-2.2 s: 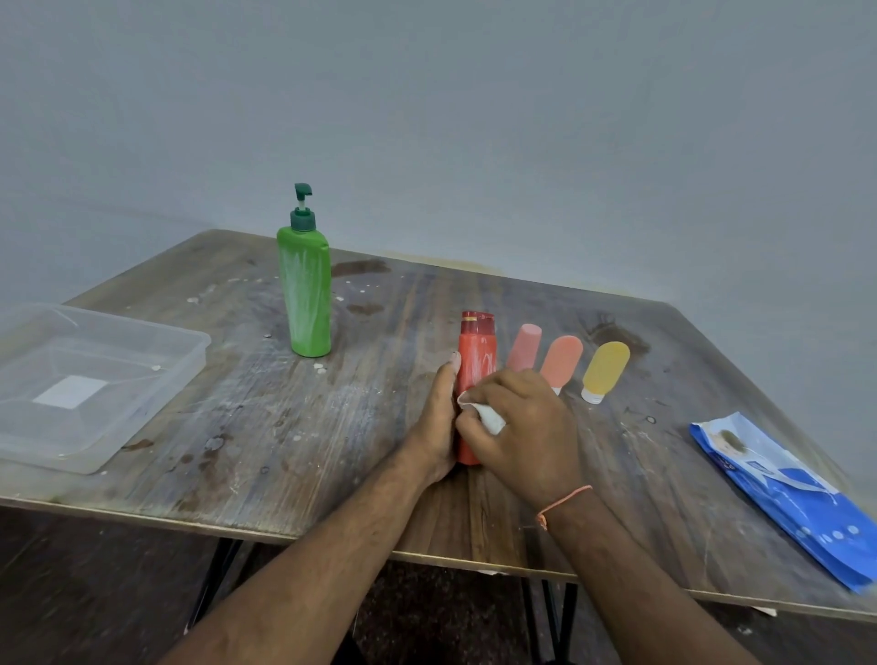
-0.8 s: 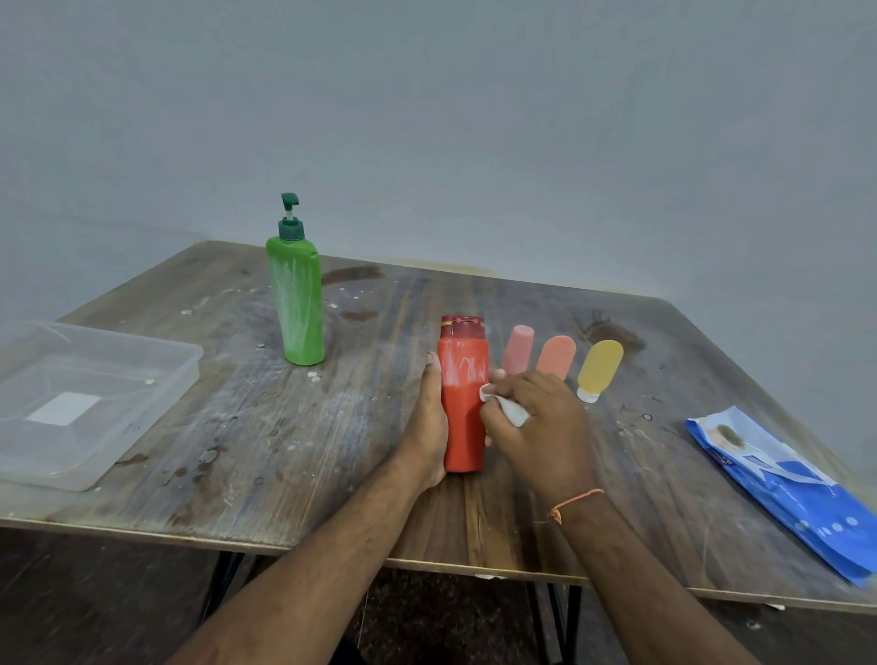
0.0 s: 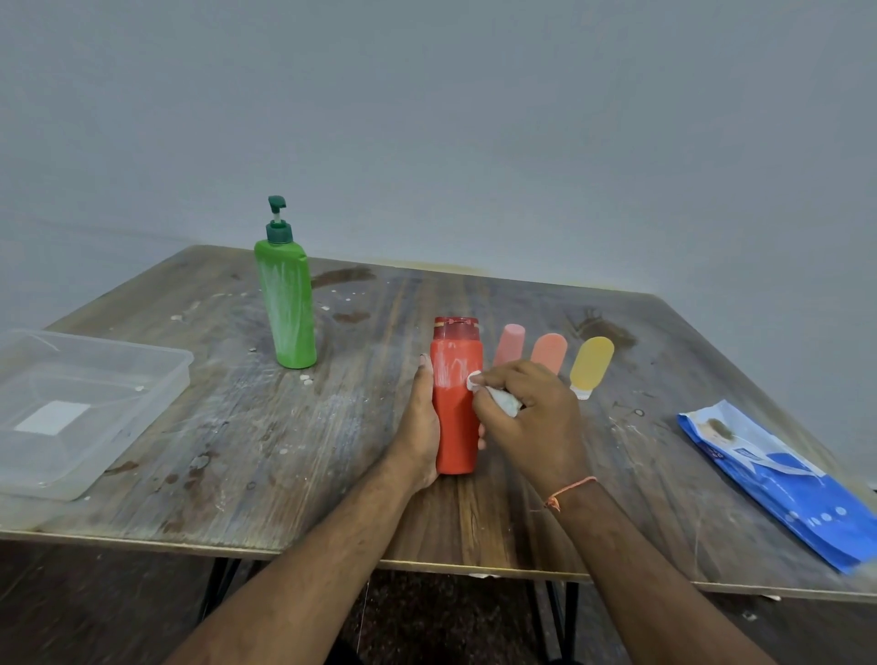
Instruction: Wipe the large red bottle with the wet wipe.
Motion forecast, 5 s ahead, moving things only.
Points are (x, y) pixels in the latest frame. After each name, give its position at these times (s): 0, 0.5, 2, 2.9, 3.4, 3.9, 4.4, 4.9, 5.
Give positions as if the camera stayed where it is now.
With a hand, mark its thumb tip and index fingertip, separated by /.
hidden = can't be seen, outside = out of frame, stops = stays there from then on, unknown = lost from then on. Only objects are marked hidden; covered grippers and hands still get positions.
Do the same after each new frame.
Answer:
white wet wipe: (499, 396) (508, 388) (483, 397) (483, 377) (476, 399) (489, 366) (491, 362) (507, 356) (510, 353)
left hand: (424, 355)/(488, 378) (429, 354)/(498, 382) (431, 360)/(490, 376) (435, 353)/(491, 379) (432, 363)/(492, 380) (437, 359)/(495, 397) stops
right hand: (481, 388)/(476, 380) (494, 380)/(488, 375) (464, 389)/(458, 382) (468, 369)/(462, 362) (456, 392)/(450, 387) (473, 356)/(467, 348) (474, 356)/(468, 347) (495, 347)/(492, 341) (496, 341)/(492, 337)

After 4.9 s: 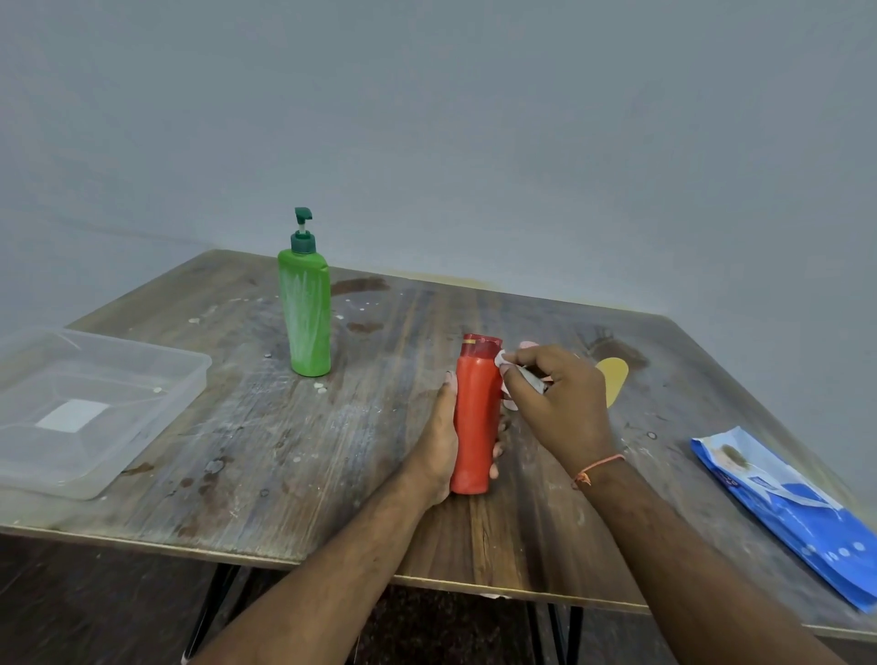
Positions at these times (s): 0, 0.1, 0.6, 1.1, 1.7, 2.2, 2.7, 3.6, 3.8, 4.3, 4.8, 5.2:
large red bottle: (477, 414) (478, 416) (479, 415) (474, 412) (476, 413) (480, 421) (480, 420) (477, 415) (465, 425) (461, 424) stops
white wet wipe: (523, 374) (526, 371) (474, 355) (460, 444) (475, 475) (504, 362) (494, 448) (516, 497) (520, 492) (511, 498) (507, 494) (497, 511)
left hand: (455, 372)/(507, 409) (457, 374)/(510, 409) (456, 379)/(509, 429) (448, 365)/(503, 396) (450, 366)/(509, 398) (459, 371)/(506, 409) (451, 372)/(509, 400) (479, 377)/(486, 391) (476, 373)/(488, 394) (432, 374)/(491, 403) (427, 371)/(487, 391) (424, 371)/(483, 389)
right hand: (512, 365)/(509, 359) (513, 359)/(509, 355) (485, 360)/(473, 353) (473, 459)/(457, 451) (486, 479)/(473, 475) (517, 366)/(507, 354) (499, 460)/(493, 447) (498, 498)/(499, 479) (500, 487)/(504, 476) (500, 492)/(499, 494) (492, 491)/(489, 485) (478, 505)/(472, 498)

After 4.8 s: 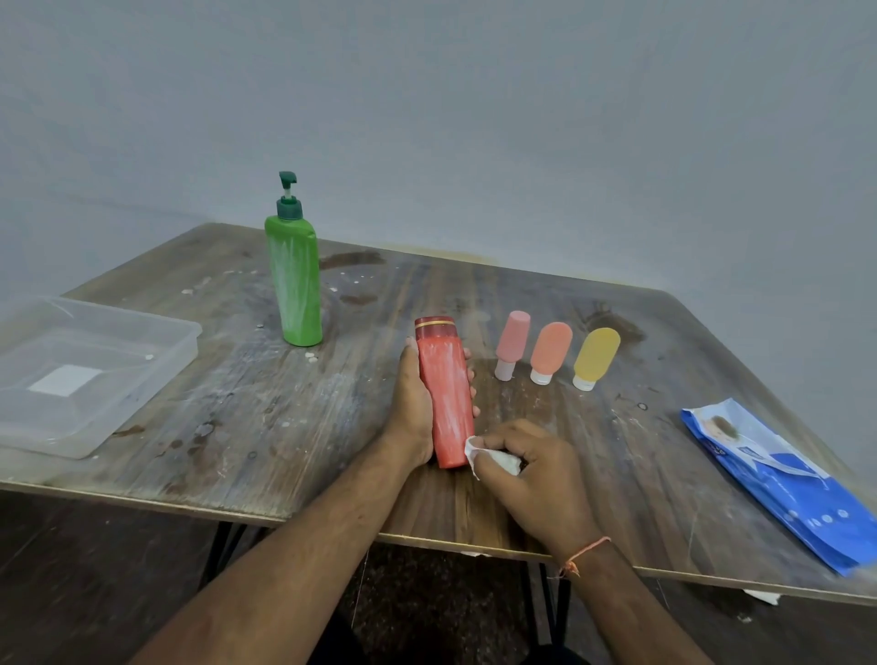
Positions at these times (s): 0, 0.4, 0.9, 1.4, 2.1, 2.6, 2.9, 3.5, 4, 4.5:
white wet wipe: (492, 458) (480, 474) (471, 469) (459, 472) (486, 462) (497, 442) stops
right hand: (477, 455)/(473, 449) (462, 469)/(456, 461) (459, 457)/(455, 453) (448, 461)/(443, 457) (465, 452)/(464, 450) (480, 433)/(477, 435) (485, 431)/(479, 432) (487, 427)/(494, 422) (475, 435)/(483, 429) (471, 432)/(478, 419)

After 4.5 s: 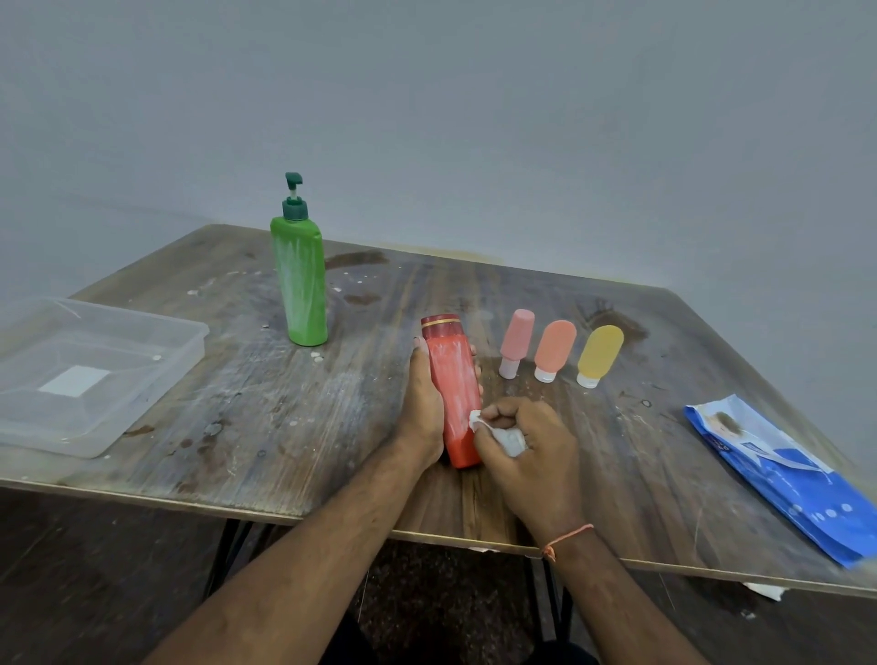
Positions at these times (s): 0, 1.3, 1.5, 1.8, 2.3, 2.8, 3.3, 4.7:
white wet wipe: (502, 435) (476, 444) (476, 451) (472, 444) (489, 427) (491, 425) (505, 424) (502, 417)
right hand: (477, 429)/(485, 417) (459, 438)/(458, 425) (465, 448)/(457, 434) (459, 440)/(451, 426) (475, 423)/(471, 412) (474, 422)/(469, 410) (487, 415)/(484, 405) (479, 411)/(480, 402)

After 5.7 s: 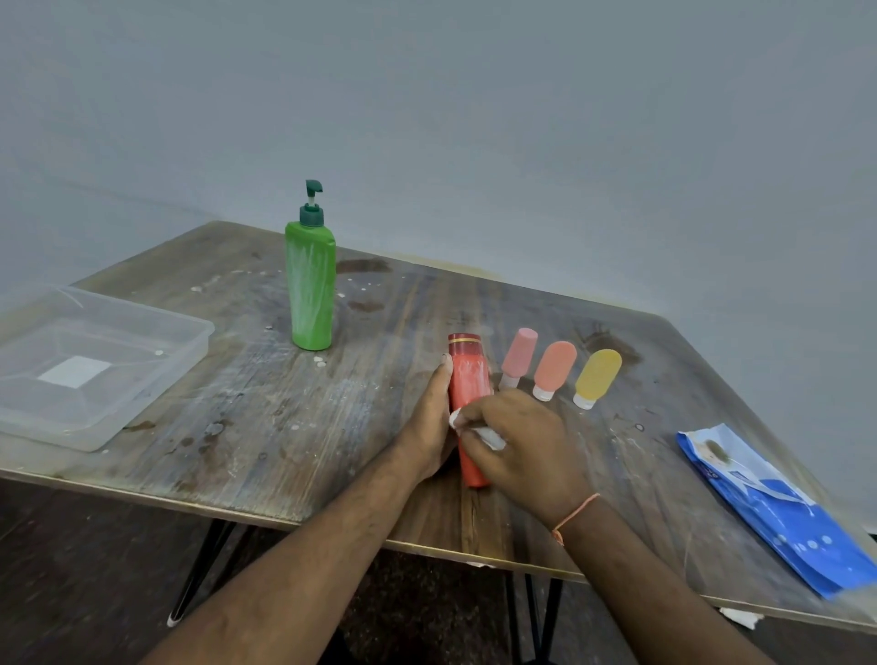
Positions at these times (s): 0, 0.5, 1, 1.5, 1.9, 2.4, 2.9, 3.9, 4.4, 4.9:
white wet wipe: (482, 433) (492, 432) (495, 472) (490, 445) (490, 419) (486, 418) (495, 407) (504, 403) stops
right hand: (465, 433)/(461, 422) (473, 430)/(470, 422) (477, 471)/(469, 467) (472, 442)/(466, 433) (470, 414)/(467, 404) (465, 410)/(463, 401) (479, 396)/(480, 384) (489, 388)/(497, 377) (498, 396)/(504, 385) (495, 389)/(504, 377)

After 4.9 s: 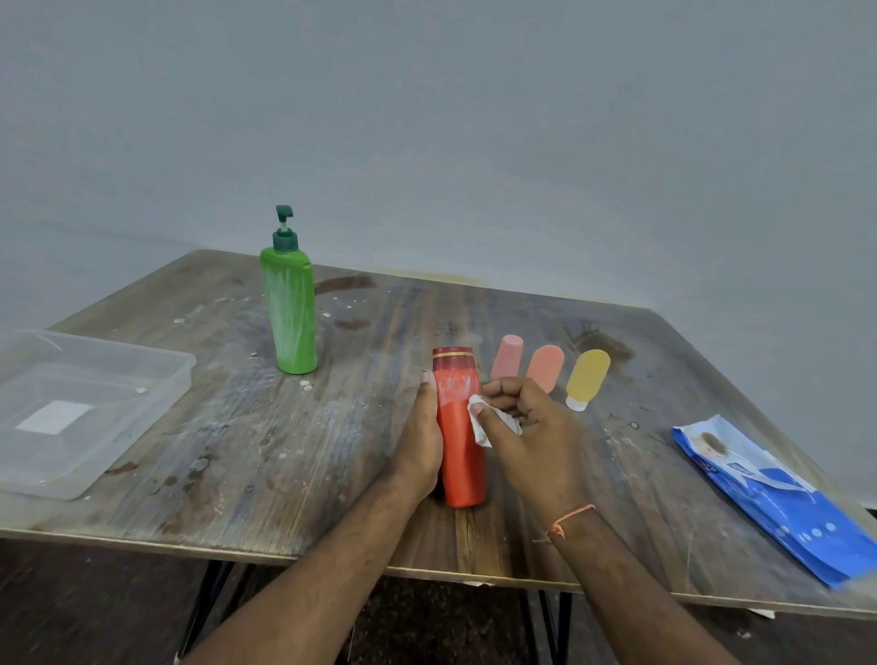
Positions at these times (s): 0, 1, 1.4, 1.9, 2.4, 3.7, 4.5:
white wet wipe: (495, 418) (500, 398) (499, 393) (484, 398) (480, 400) (470, 396) (490, 377)
right hand: (480, 402)/(488, 389) (490, 381)/(496, 374) (491, 377)/(497, 370) (468, 383)/(470, 371) (462, 388)/(463, 380) (455, 387)/(456, 379) (475, 363)/(479, 354)

